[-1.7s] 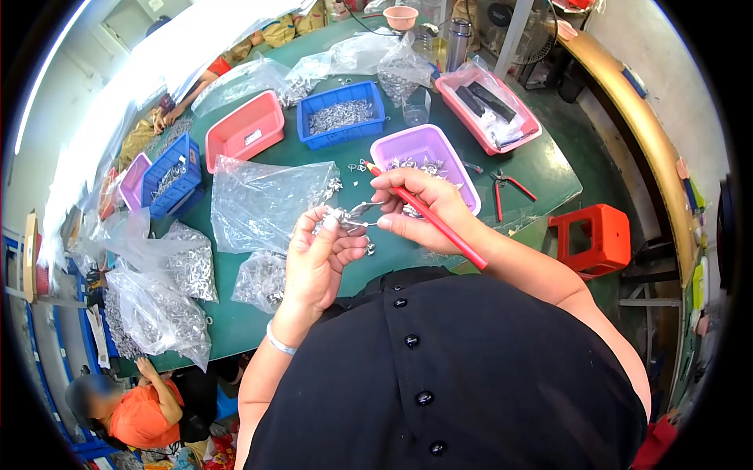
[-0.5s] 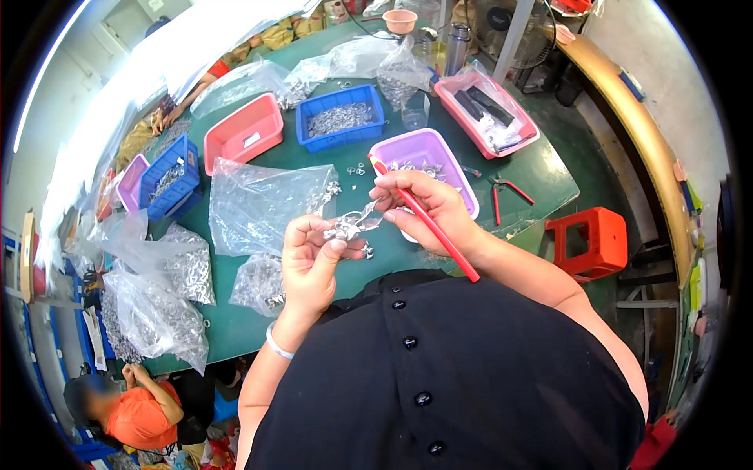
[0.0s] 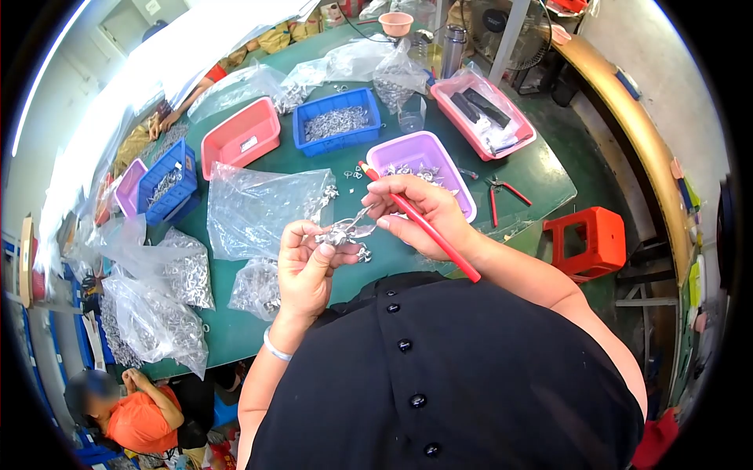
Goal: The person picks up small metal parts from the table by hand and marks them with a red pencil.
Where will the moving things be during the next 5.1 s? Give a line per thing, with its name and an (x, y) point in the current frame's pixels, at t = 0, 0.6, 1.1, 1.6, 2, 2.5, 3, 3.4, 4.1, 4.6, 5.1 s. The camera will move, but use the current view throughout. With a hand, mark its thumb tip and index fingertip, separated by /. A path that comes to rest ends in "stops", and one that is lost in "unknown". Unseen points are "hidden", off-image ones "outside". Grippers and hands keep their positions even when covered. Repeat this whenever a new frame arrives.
red pencil: (420, 222) (412, 225) (394, 230) (383, 236) (379, 240) (375, 227) (365, 235) (374, 237) (393, 228) (410, 222) (440, 207)
silver flower-shaped metal part: (345, 231) (335, 237) (322, 244) (314, 245) (308, 245) (311, 251) (314, 256) (321, 253) (316, 251) (347, 251) (378, 243)
left hand: (328, 244)/(318, 230) (315, 244)/(311, 233) (310, 248)/(303, 239) (305, 252)/(295, 241) (298, 251)/(290, 243) (293, 249)/(300, 243) (308, 257)/(306, 243) (324, 263)/(313, 248) (305, 266)/(300, 260) (325, 268)/(332, 261) (365, 254)/(355, 238)
right hand: (385, 222)/(371, 191) (379, 234)/(363, 197) (362, 239)/(348, 206) (350, 244)/(337, 215) (344, 251)/(333, 224) (333, 225)/(320, 211) (321, 241)/(312, 224) (329, 242)/(321, 223) (355, 226)/(344, 207) (368, 223)/(356, 202) (399, 213)/(389, 190)

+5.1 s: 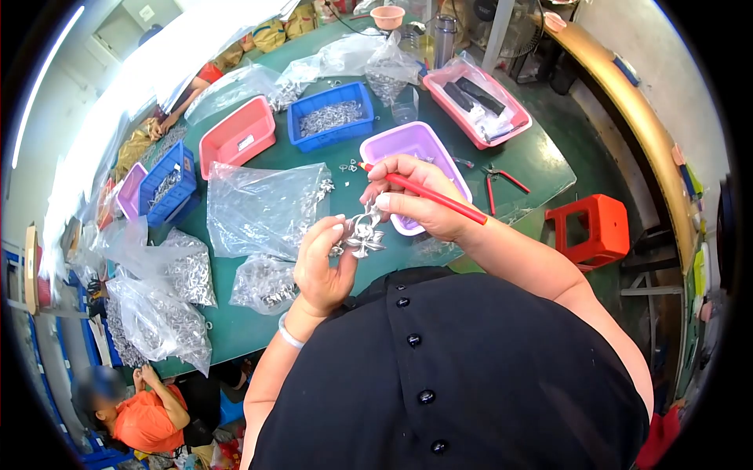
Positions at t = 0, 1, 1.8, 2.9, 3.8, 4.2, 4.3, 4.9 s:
red pencil: (424, 193) (446, 192) (420, 194) (368, 196) (362, 187) (366, 188) (364, 188) (377, 195)
silver flower-shaped metal part: (362, 231) (421, 182) hidden hidden hidden hidden hidden hidden
silver flower-shaped metal part: hidden hidden (335, 200) (316, 222) (327, 229) (327, 227) (327, 226) (308, 219)
left hand: (352, 243)/(340, 226) (325, 232)/(327, 229) (323, 208)/(327, 209) (306, 233)/(308, 241) (324, 239)/(320, 200) (332, 235)/(319, 206) (330, 235)/(316, 208) (318, 226)/(304, 219)
right hand: (382, 200)/(372, 178) (430, 185)/(433, 173) (398, 195)/(396, 181) (329, 207)/(323, 188) (329, 205)/(318, 192) (325, 205)/(319, 193) (324, 204)/(318, 194) (341, 217)/(332, 181)

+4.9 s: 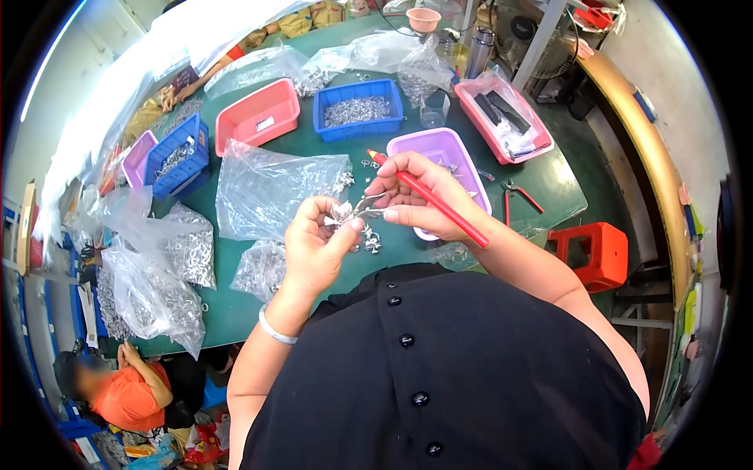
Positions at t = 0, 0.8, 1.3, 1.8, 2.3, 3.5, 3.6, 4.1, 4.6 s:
silver flower-shaped metal part: (351, 213) (352, 215) (355, 217) (357, 219) (360, 223) (364, 223) stops
left hand: (359, 221)/(343, 211) (350, 227)/(345, 209) (353, 237)/(346, 210) (355, 238)/(349, 213) (358, 244)/(351, 215) (364, 246)/(355, 214) stops
right hand: (388, 215)/(382, 177) (388, 205)/(382, 176) (392, 207)/(386, 176) (397, 200)/(386, 178) (399, 206)/(387, 179) stops

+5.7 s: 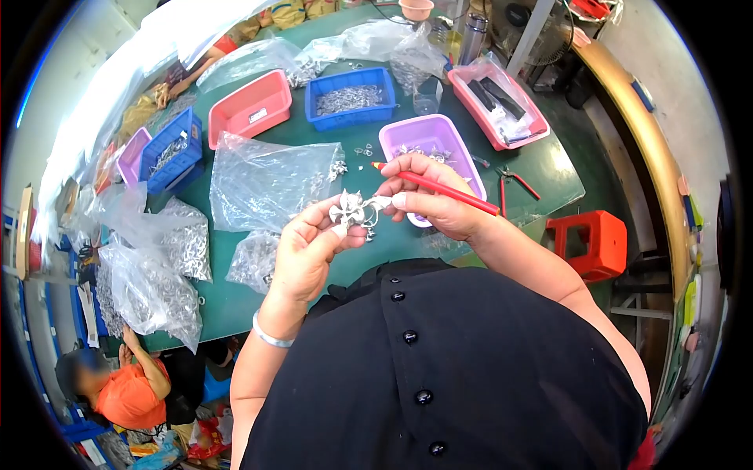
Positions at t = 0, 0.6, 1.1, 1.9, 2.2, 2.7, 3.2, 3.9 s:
red pencil: (437, 188) (451, 187) (454, 188) (445, 190) (443, 192) (439, 197) (441, 203) (442, 205)
silver flower-shaped metal part: (354, 210) (369, 202) (370, 201) (363, 200) (361, 201) (359, 204) (360, 208) (362, 214)
left hand: (342, 226)/(348, 197) (348, 216)/(362, 189) (349, 212)/(364, 187) (352, 212)/(356, 186) (352, 213)/(356, 187) (351, 217)/(354, 190) (353, 219)/(356, 194) unknown
right hand: (398, 198)/(386, 174) (412, 194)/(402, 170) (414, 194)/(403, 169) (405, 202)/(394, 167) (403, 203)/(394, 167) (401, 206)/(393, 170) (403, 210)/(392, 173) (405, 213)/(394, 177)

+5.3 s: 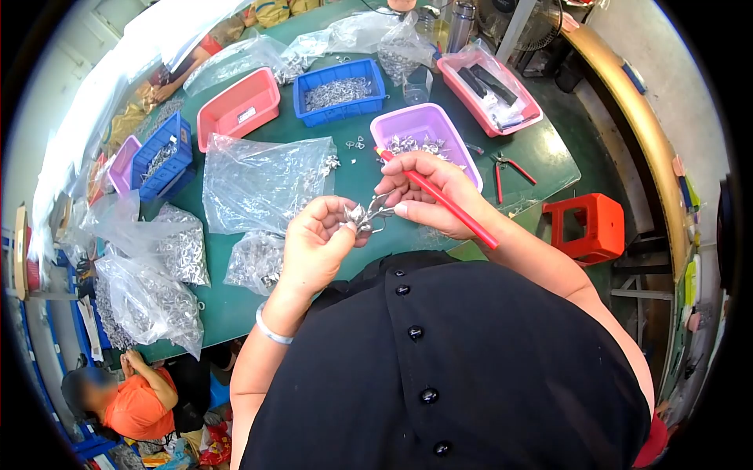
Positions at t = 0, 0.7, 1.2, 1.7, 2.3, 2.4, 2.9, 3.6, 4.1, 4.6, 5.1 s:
red pencil: (438, 197) (437, 197) (437, 196) (417, 189) (347, 196) (345, 202) (355, 197) (356, 186) (364, 181) stops
silver flower-shaped metal part: (364, 216) (365, 216) (364, 215) (344, 210) (282, 250) (279, 253) (265, 258) (276, 229) (289, 220) (289, 212) (289, 211)
silver flower-shaped metal part: hidden hidden hidden (362, 225) (362, 225) (362, 225) (353, 226) (306, 229) (312, 222) (313, 213) (311, 211)
left hand: (351, 225)/(354, 206) (354, 226)/(356, 204) (354, 225)/(355, 203) (343, 227)/(336, 198) (282, 264)/(273, 243) (280, 267)/(269, 245) (270, 274)/(257, 251) (283, 246)/(265, 219) (292, 236)/(278, 207) (294, 230)/(281, 199) (296, 230)/(279, 199)

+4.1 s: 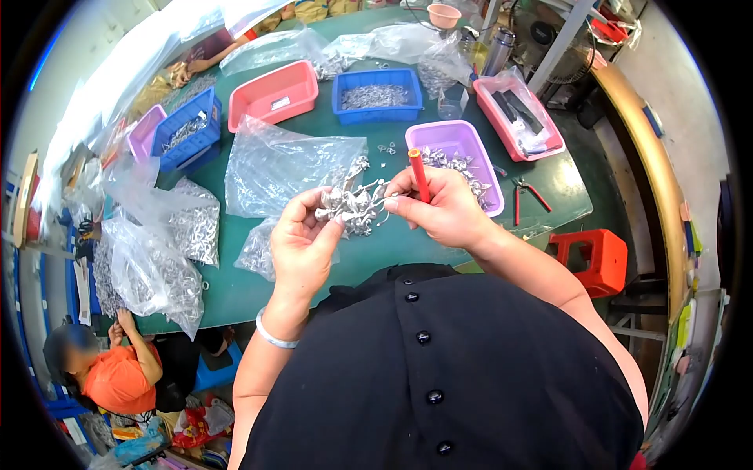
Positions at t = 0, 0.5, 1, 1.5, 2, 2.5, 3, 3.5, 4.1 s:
red pencil: (420, 177) (423, 173) (423, 174) (424, 174) (424, 173) (422, 167) (413, 172) (398, 202) (370, 268)
left hand: (340, 220)/(330, 189) (343, 214)/(334, 182) (344, 214)/(333, 182) (344, 216)/(333, 183) (344, 215)/(334, 184) (344, 215)/(334, 185) (351, 221)/(335, 192) (353, 228)/(334, 200) (347, 228)/(328, 201)
right hand: (389, 205)/(390, 200) (392, 197)/(393, 192) (393, 195)/(393, 190) (393, 197)/(394, 191) (395, 197)/(394, 192) (392, 193)/(392, 188) (388, 200)/(389, 195) (393, 216)/(392, 204) (394, 237)/(353, 217)

